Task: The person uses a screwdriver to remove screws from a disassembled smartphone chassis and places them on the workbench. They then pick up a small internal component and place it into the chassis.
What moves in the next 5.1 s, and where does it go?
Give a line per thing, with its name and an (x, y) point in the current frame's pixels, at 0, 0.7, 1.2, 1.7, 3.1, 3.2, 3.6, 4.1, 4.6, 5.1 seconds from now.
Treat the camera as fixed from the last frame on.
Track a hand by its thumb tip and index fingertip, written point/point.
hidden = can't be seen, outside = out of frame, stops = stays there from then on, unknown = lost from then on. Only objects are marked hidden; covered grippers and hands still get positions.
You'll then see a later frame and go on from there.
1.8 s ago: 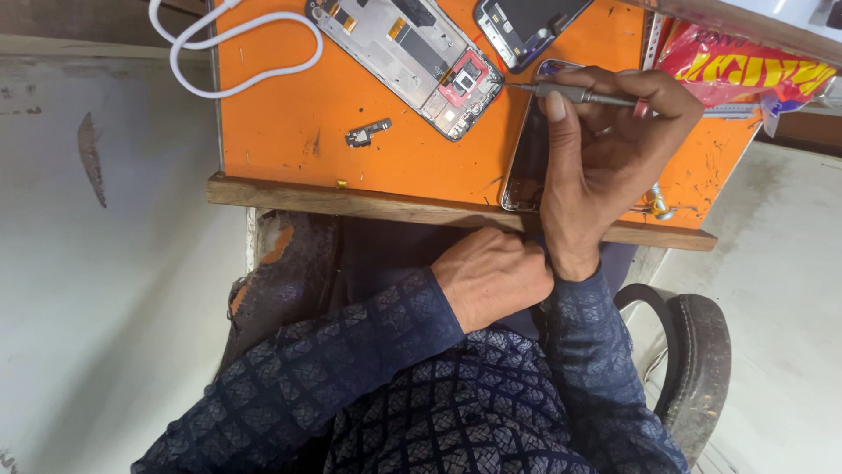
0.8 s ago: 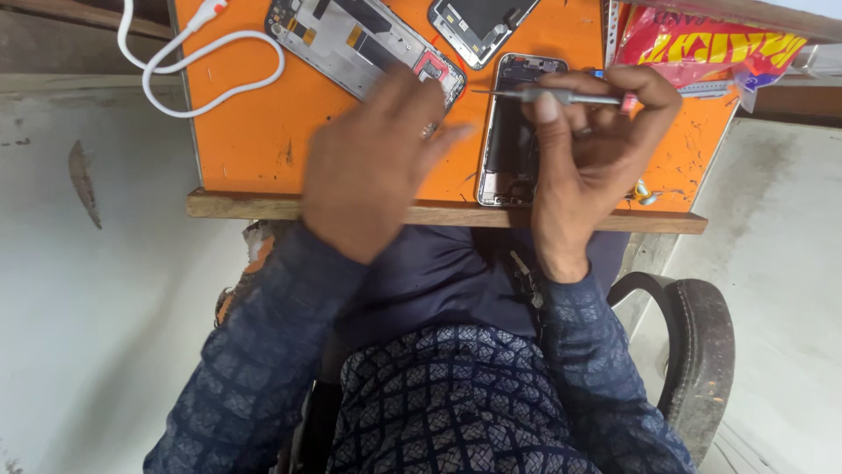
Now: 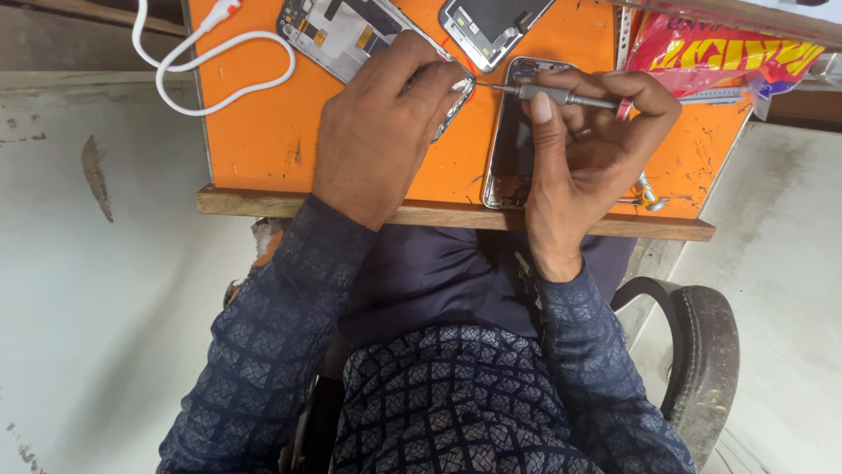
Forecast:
gray screwdriver with red cap: (558, 96) (536, 92) (501, 96) (496, 77) (550, 118) (571, 121) (589, 124) (586, 123) (592, 128) (611, 138)
left hand: (458, 97)/(455, 73) outside/(263, 20) outside/(263, 37) outside/(240, 31) (284, 4)/(270, 4) (284, 3)/outside outside/(214, 25) (295, 96)/(283, 89) (314, 139)/(311, 127) (326, 125)/(315, 120)
right hand: (538, 98)/(604, 84) (522, 91)/(577, 86) (490, 95)/(547, 81) (488, 73)/(540, 63) (552, 115)/(606, 94) (572, 109)/(626, 94) (596, 113)/(644, 99) (596, 116)/(642, 101) (599, 126)/(648, 101) (623, 136)/(669, 117)

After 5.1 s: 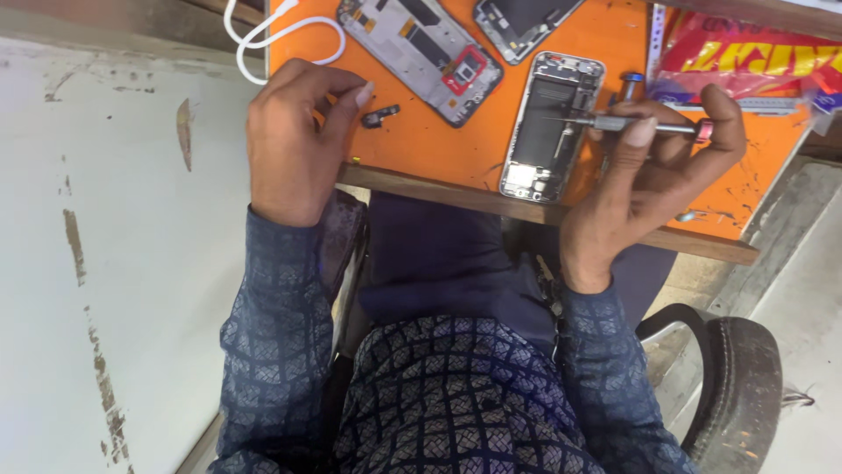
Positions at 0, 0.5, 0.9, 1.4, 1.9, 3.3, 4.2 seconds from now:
gray screwdriver with red cap: (634, 125) (762, 157) (696, 172) (657, 192) (670, 197) stops
small black and silver phone component: (380, 116) (385, 112) (382, 120) (384, 114) (389, 111) (476, 152) (471, 150)
left hand: (364, 95)/(355, 89) (390, 128)/(378, 103) (391, 130)/(373, 117) (396, 123)/(383, 111) (402, 121)/(392, 106) (463, 151)/(467, 141) (462, 137)/(461, 137)
right hand: (645, 122)/(699, 107) (754, 163)/outside (659, 185)/(704, 154) (654, 198)/(653, 184) (672, 202)/(677, 177) (491, 159)/(487, 142) (491, 156)/(485, 141)

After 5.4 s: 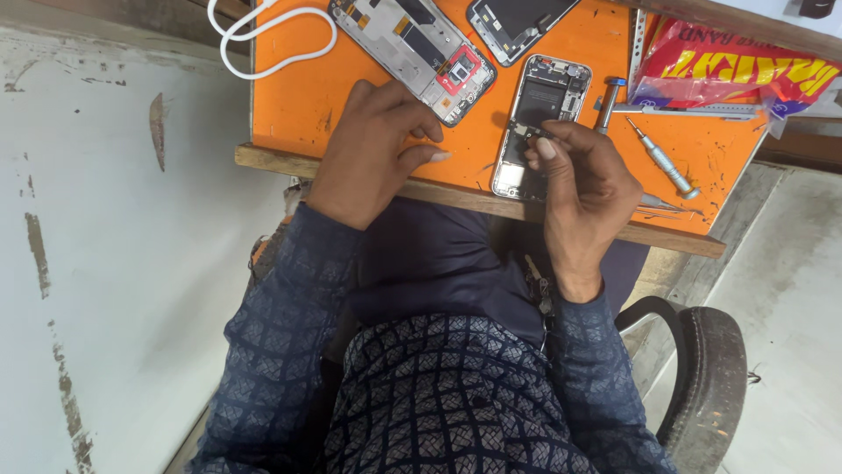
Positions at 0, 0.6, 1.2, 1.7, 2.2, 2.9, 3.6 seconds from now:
small black and silver phone component: (528, 130) (548, 141) (586, 131) (551, 144) (548, 143) (555, 94) (542, 63)
left hand: (440, 155)/(431, 138) (440, 123)/(442, 108) (558, 142)/(558, 103) (548, 143)/(548, 122) (530, 142)/(534, 130) (505, 102)/(508, 72) (514, 120)/(522, 70)
right hand: (546, 143)/(551, 129) (565, 142)/(570, 139) (607, 138)/(613, 104) (549, 156)/(572, 133) (552, 158)/(561, 131) (574, 111)/(580, 94) (558, 74)/(563, 50)

